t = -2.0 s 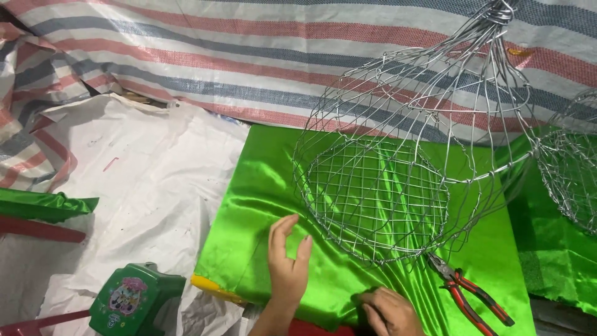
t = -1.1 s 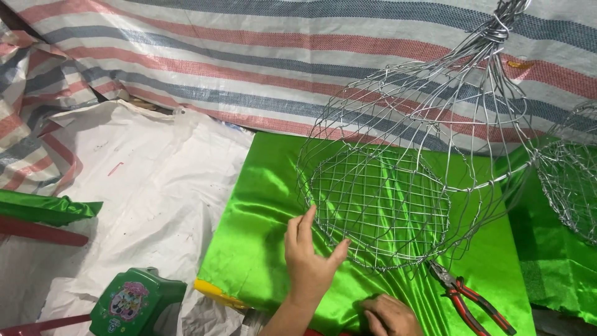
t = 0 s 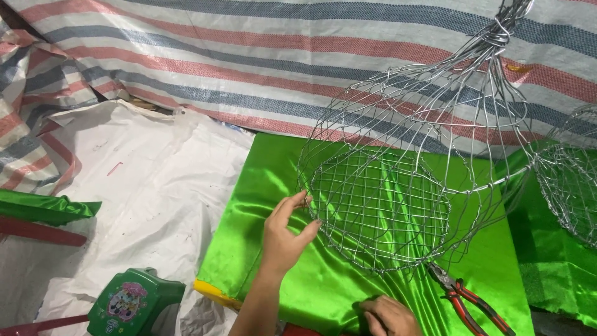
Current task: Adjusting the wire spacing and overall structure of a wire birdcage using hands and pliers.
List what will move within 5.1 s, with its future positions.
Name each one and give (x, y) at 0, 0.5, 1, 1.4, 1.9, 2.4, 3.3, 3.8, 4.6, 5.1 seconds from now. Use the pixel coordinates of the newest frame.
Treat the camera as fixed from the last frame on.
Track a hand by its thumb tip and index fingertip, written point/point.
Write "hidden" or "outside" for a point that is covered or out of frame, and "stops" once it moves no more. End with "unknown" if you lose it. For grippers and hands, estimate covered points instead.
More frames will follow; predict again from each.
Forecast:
silver wire birdcage with twisted top: (415, 167) (417, 167) (424, 170) (425, 171) (425, 172) (425, 172) (423, 171) (423, 172) (438, 163) (422, 164)
left hand: (317, 222)/(306, 194) (331, 223)/(310, 195) (340, 238)/(311, 211) (330, 225)/(306, 200) (325, 225)/(310, 202) (318, 217)/(313, 206) (312, 210)/(304, 190) (309, 198)/(305, 182) (325, 184)/(320, 167) (289, 170)/(280, 152)
right hand: (367, 312)/(361, 310) (365, 314)/(360, 309) (365, 312)/(360, 310) (366, 312)/(361, 310) (366, 312)/(361, 311) (367, 311)/(361, 310) (366, 312)/(360, 310) (366, 314)/(360, 309) (438, 276)/(481, 245) (388, 297)/(412, 267)

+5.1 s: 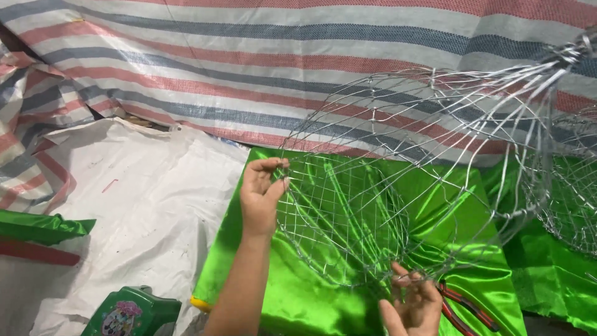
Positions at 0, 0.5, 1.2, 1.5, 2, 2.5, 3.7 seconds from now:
silver wire birdcage with twisted top: (410, 173) (373, 130) (348, 169) (348, 169) (350, 172) stops
left hand: (284, 182)/(276, 165) (257, 226)/(237, 208) (271, 258)/(256, 240) (275, 252)/(263, 237) (260, 236)/(261, 226) (276, 242)/(280, 238) (269, 224)/(254, 187)
right hand: (384, 304)/(406, 273) (418, 250)/(422, 227) (419, 256)/(428, 232) (383, 303)/(382, 279) (380, 304)/(373, 289) stops

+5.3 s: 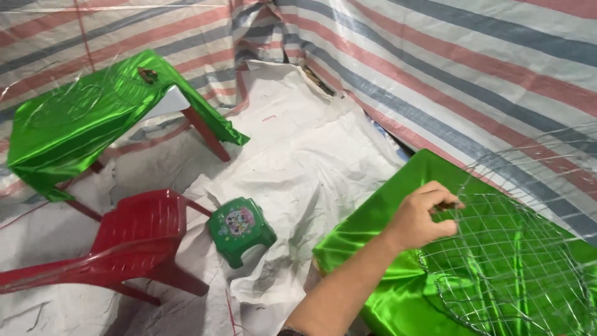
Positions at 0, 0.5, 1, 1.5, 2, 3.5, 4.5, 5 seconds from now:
silver wire birdcage with twisted top: (527, 229) (483, 190) (595, 171) (525, 201) (540, 204) (540, 207) (529, 203) (518, 201)
left hand: (450, 223)/(454, 207) (440, 186)/(441, 171) (479, 192)/(476, 163) (451, 304)/(447, 264) (433, 266)/(425, 242) (430, 242)/(423, 202) (418, 239)/(418, 209) (410, 188)/(405, 164)

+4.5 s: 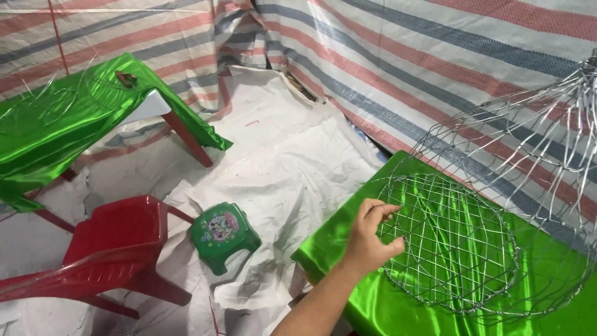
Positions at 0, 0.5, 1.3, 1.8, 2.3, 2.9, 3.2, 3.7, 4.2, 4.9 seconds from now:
silver wire birdcage with twisted top: (494, 201) (485, 198) (500, 196) (523, 219) (534, 233) (502, 233) (484, 233) (486, 235) (494, 233) (488, 239)
left hand: (396, 237)/(396, 209) (387, 189)/(383, 166) (402, 187)/(403, 167) (431, 206)/(431, 188) (438, 283)/(434, 256) (425, 288)/(418, 258) (384, 200)/(386, 180) (401, 197)/(409, 172) (409, 182)/(413, 169) (423, 177)/(428, 173)

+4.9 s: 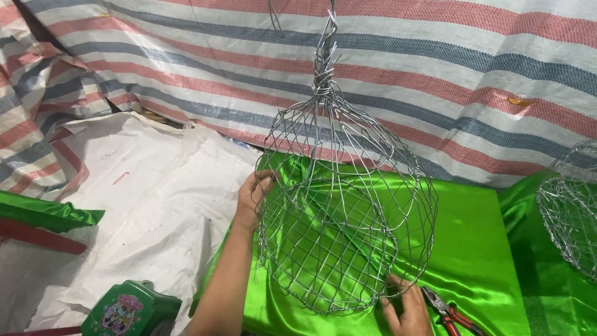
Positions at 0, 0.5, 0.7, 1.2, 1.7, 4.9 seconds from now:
silver wire birdcage with twisted top: (343, 205) (335, 196) (343, 179) (358, 195) (361, 193) (411, 203)
left hand: (270, 179)/(274, 173) (268, 179)/(269, 172) (275, 182)/(278, 176) (298, 214)/(303, 208) (318, 252)/(297, 222) outside
right hand: (382, 302)/(390, 277) (406, 289)/(409, 270) (442, 260)/(442, 238) (441, 241)/(436, 224) (507, 242)/(514, 219) (385, 52)/(378, 47)

